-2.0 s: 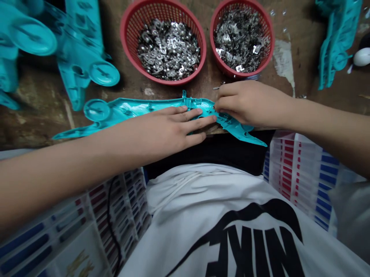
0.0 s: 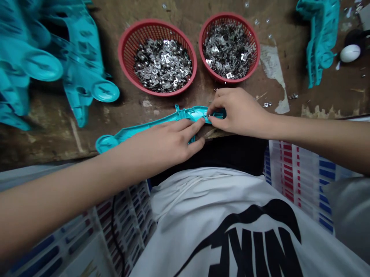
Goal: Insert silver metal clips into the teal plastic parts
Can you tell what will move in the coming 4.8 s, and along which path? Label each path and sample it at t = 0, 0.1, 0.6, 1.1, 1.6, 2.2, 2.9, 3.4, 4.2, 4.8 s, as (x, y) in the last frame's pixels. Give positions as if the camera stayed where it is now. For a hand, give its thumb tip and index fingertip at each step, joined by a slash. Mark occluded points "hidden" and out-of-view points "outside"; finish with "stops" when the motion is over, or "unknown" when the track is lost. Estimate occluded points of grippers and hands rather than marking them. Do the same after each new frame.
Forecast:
long teal plastic part: (173, 121) (174, 121) (174, 122) (161, 113) (161, 113) (164, 112) stops
small silver metal clip: (206, 115) (207, 116) (207, 115) (204, 112) (210, 106) (217, 98) (203, 122) stops
left hand: (183, 143)/(200, 141) (184, 144)/(201, 143) (185, 145)/(199, 145) (172, 139)/(204, 135) (169, 136)/(206, 132) (178, 133)/(213, 132) (211, 131)/(191, 129) (211, 128)/(178, 112) (219, 131)/(180, 118) (216, 137)/(180, 115)
right hand: (208, 115)/(205, 116) (208, 116)/(207, 117) (209, 114)/(209, 117) (209, 114)/(200, 115) (208, 106)/(199, 109) (213, 101)/(205, 102) (190, 132)/(202, 128) (198, 128)/(209, 124) (193, 129)/(213, 128) (195, 129)/(218, 133)

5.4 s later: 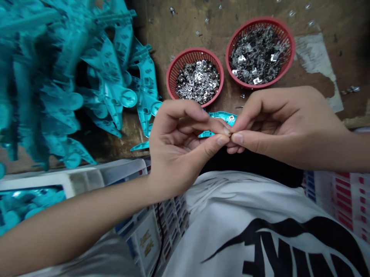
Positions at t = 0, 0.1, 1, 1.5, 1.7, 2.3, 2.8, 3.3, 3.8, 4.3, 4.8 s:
small silver metal clip: (231, 135) (232, 136) (231, 139) (232, 139) (232, 140) (234, 140) (233, 141) (232, 142) (227, 143) (225, 142) (233, 124)
left hand: (245, 147)/(211, 129) (246, 148)/(212, 128) (241, 149)/(211, 124) (248, 148)/(203, 123) (244, 150)/(213, 129) (237, 146)/(203, 123) (245, 158)/(210, 128) (244, 167)/(220, 127) (246, 156)/(205, 129) (245, 153)/(199, 120) (234, 141)/(206, 122)
right hand: (221, 144)/(244, 145) (220, 145)/(243, 144) (219, 141)/(234, 146) (219, 141)/(233, 146) (221, 140)/(234, 148) (219, 140)/(232, 145) (222, 146)/(239, 148) (218, 148)/(236, 152) (207, 150)/(234, 152) (215, 146)/(227, 145) (222, 136)/(231, 126)

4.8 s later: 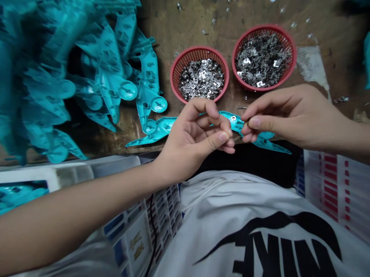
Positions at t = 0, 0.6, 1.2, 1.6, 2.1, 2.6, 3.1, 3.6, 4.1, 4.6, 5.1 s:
thin metal tool: (245, 109) (245, 109) (248, 108) (250, 108) (252, 108) (247, 118) (245, 122) (244, 123) (272, 107) (263, 110) (259, 96)
small silver metal clip: (246, 122) (237, 120) (234, 119) stops
left hand: (244, 138)/(215, 119) (232, 132)/(229, 130) (210, 148)/(234, 125) (209, 147)/(233, 127) (210, 143)/(233, 126) (211, 142)/(229, 123) (217, 142)/(233, 123) (220, 137)/(231, 122) (218, 137)/(231, 123) (217, 138)/(232, 125) (220, 136)/(231, 123)
right hand: (229, 134)/(238, 125) (244, 113)/(237, 120) (233, 116)/(228, 119) (233, 116)/(230, 121) (266, 104)/(261, 110) (248, 118)/(245, 120) (252, 122)/(248, 126) (250, 121)/(248, 126) (252, 105)/(247, 101) (249, 110)/(238, 108) (264, 99)/(262, 99)

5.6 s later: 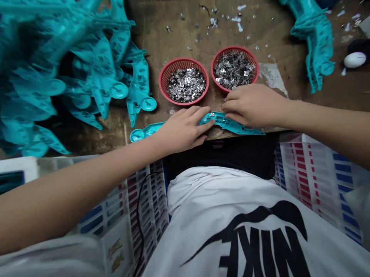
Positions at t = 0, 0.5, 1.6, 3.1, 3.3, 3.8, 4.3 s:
long teal plastic part: (188, 122) (188, 122) (187, 128) outside outside (305, 5) (304, 17)
stack of teal plastic parts: (314, 31) (314, 31) (314, 31) (314, 31) (314, 31) (314, 31) outside
left hand: (203, 134)/(213, 122) (204, 134)/(212, 121) (204, 136)/(209, 129) (200, 154)/(212, 153) (204, 142)/(210, 144) (201, 138)/(209, 144) (198, 135)/(207, 141)
right hand: (224, 114)/(224, 112) (221, 127)/(220, 117) (220, 129)/(220, 125) (325, 6)/outside (326, 31)/(338, 15) (297, 54)/(309, 40) (287, 61)/(299, 49)

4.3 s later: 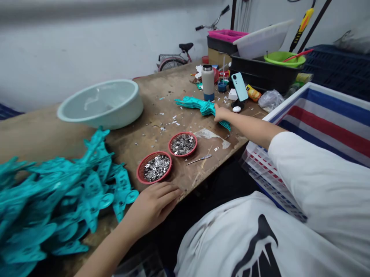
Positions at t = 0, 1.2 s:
long teal plastic part: (203, 105) (49, 167)
stack of teal plastic parts: (203, 109) outside
left hand: (174, 193)/(183, 194) (163, 172)/(169, 173)
right hand: (211, 121)/(213, 114) (173, 199)/(162, 171)

